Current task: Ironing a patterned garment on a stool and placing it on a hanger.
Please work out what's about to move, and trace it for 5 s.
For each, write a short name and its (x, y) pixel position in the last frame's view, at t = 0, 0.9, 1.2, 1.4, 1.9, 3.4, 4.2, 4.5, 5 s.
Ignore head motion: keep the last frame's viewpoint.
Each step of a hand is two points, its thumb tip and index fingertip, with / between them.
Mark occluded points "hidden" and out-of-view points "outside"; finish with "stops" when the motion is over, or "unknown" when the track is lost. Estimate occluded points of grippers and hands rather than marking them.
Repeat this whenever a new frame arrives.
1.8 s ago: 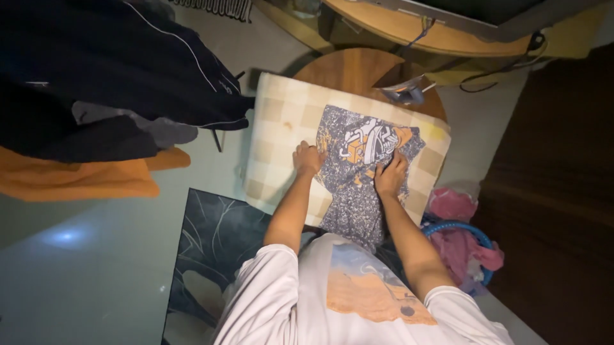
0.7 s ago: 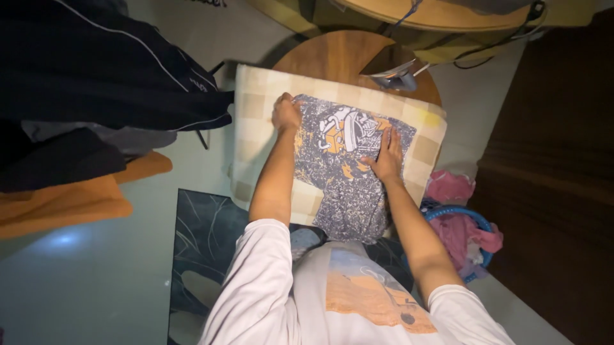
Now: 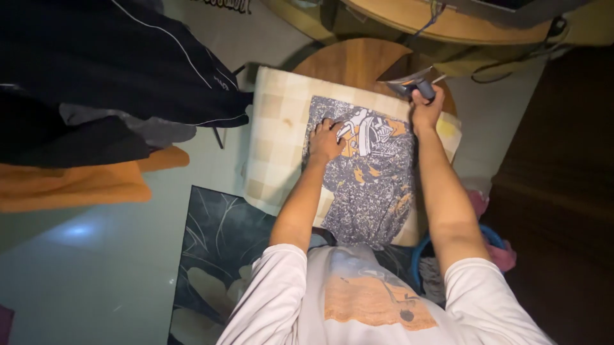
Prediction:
electric clothes iron: (414, 85) (398, 134) (344, 161) (341, 157) (342, 156) (355, 134) (399, 127) (376, 147) (360, 147)
left hand: (343, 140)/(342, 123) (316, 157)/(306, 153) (320, 160)/(312, 154) (322, 161)/(313, 160) (317, 163)/(312, 163) (313, 162)/(310, 164) (312, 161)/(310, 162) (314, 161)/(309, 161) (314, 157)/(311, 156)
right hand: (412, 91)/(427, 85) (410, 133)/(424, 124) (352, 154)/(358, 142) (347, 153)/(351, 140) (348, 160)/(350, 148) (360, 136)/(368, 125) (397, 125)/(410, 115) (377, 152)/(377, 136) (368, 147)/(373, 131)

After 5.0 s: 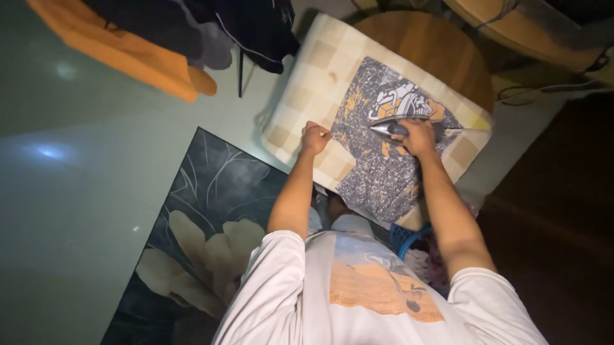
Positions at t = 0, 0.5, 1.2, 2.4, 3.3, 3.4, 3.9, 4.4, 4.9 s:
electric clothes iron: (393, 129) (378, 132) (373, 122) (386, 109) (409, 127) (405, 129) (419, 106) (518, 69) (516, 41)
left hand: (330, 135)/(327, 135) (338, 138)/(334, 135) (328, 136)/(325, 136) (324, 134)/(320, 135) (333, 137)/(333, 114) (334, 138)/(334, 114) (334, 142)/(334, 114) (352, 125)/(350, 104) (421, 107)/(425, 89)
right hand: (392, 136)/(400, 121) (379, 133)/(389, 120) (371, 123)/(383, 114) (379, 115)/(393, 105) (400, 136)/(411, 131) (397, 136)/(405, 129) (416, 110)/(432, 97) (507, 76)/(529, 72) (505, 53)/(521, 48)

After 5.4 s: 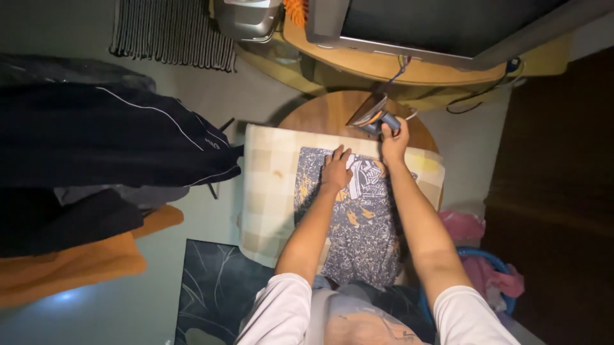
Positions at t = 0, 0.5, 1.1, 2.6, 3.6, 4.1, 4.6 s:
grey patterned shorts: (357, 213) (357, 213) (353, 212) (344, 248) (333, 249) (340, 285) (329, 243)
electric clothes iron: (374, 116) (375, 119) (381, 153) stops
left hand: (349, 171)/(350, 149) (344, 170)/(347, 150) (341, 167)/(336, 165) (351, 276)/(344, 262) (270, 260)/(265, 247) (278, 276)/(283, 260) (290, 208)/(284, 201)
right hand: (382, 123)/(390, 117) (382, 127)/(390, 119) (374, 190)/(379, 177) (347, 271)/(358, 260) (441, 256)/(441, 246) (449, 275)/(444, 274) (401, 233)/(404, 228)

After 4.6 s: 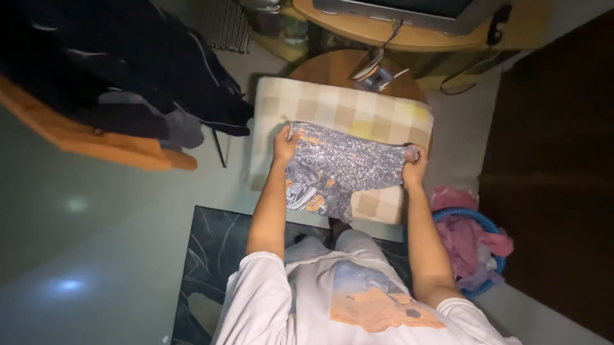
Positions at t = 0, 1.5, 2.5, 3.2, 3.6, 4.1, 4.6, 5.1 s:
electric clothes iron: (372, 73) (372, 73) (384, 77) (350, 170) (344, 168) (333, 161) (339, 141) (344, 139)
left hand: (300, 130)/(295, 125) (317, 150)/(309, 128) (311, 156)/(304, 134) (306, 162)/(294, 155) (304, 160)/(294, 159) (300, 157)/(292, 157) (302, 141)/(296, 141) (297, 141)/(291, 136)
right hand: (407, 151)/(410, 146) (394, 148)/(412, 140) (388, 83)/(402, 73) (350, 172)/(355, 162) (345, 170)/(346, 157) (333, 168)/(333, 157) (335, 147)/(342, 138) (342, 141)/(350, 132)

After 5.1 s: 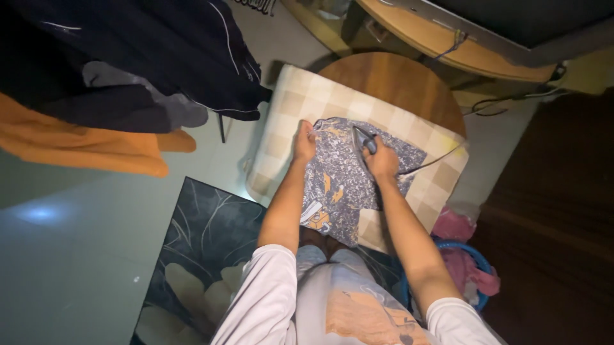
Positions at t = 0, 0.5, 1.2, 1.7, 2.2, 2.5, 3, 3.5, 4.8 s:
grey patterned shorts: (347, 172) (343, 174) (357, 174) (357, 174) (357, 174) (357, 174) (357, 174) (357, 174) (362, 173)
electric clothes iron: (365, 144) (352, 142) (402, 177) (380, 197) (355, 177) (374, 158) (427, 176) (482, 93) (512, 140)
left hand: (314, 133)/(310, 126) (317, 136)/(312, 129) (328, 156)/(322, 128) (328, 180)/(327, 139) (328, 149)/(319, 126) (318, 155)/(319, 124) (337, 154)/(316, 121) (346, 138)/(344, 115) (343, 132)/(335, 127)
right hand: (364, 148)/(373, 139) (352, 147)/(358, 138) (403, 175)/(416, 171) (378, 206)/(380, 190) (357, 180)/(361, 166) (370, 161)/(381, 152) (422, 172)/(437, 167) (453, 104)/(470, 98) (423, 112)/(442, 106)

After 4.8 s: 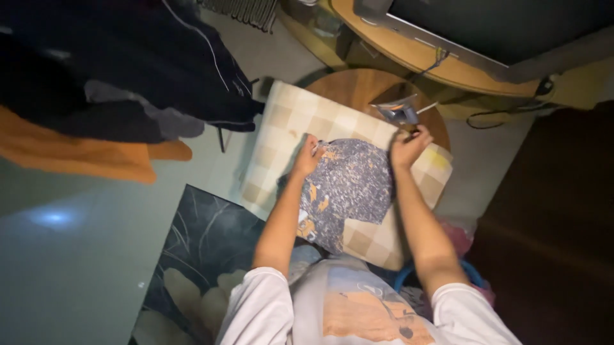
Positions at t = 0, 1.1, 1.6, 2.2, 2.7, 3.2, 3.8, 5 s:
grey patterned shorts: (343, 187) (396, 194) (396, 226) (455, 261) (430, 237) (405, 261) (368, 202) (364, 205)
left hand: (324, 147)/(316, 142) (363, 166)/(363, 154) (423, 217)/(431, 197) (393, 188)/(381, 178) (389, 183)/(384, 181) (360, 201)/(359, 195) (329, 148)/(325, 145) (320, 186)/(314, 181)
right hand: (400, 128)/(418, 123) (482, 207)/(488, 194) (444, 206)/(446, 194) (496, 255)/(530, 251) (496, 255)/(508, 261) (470, 273)/(478, 273) (417, 191)/(420, 190) (364, 208)/(395, 180)

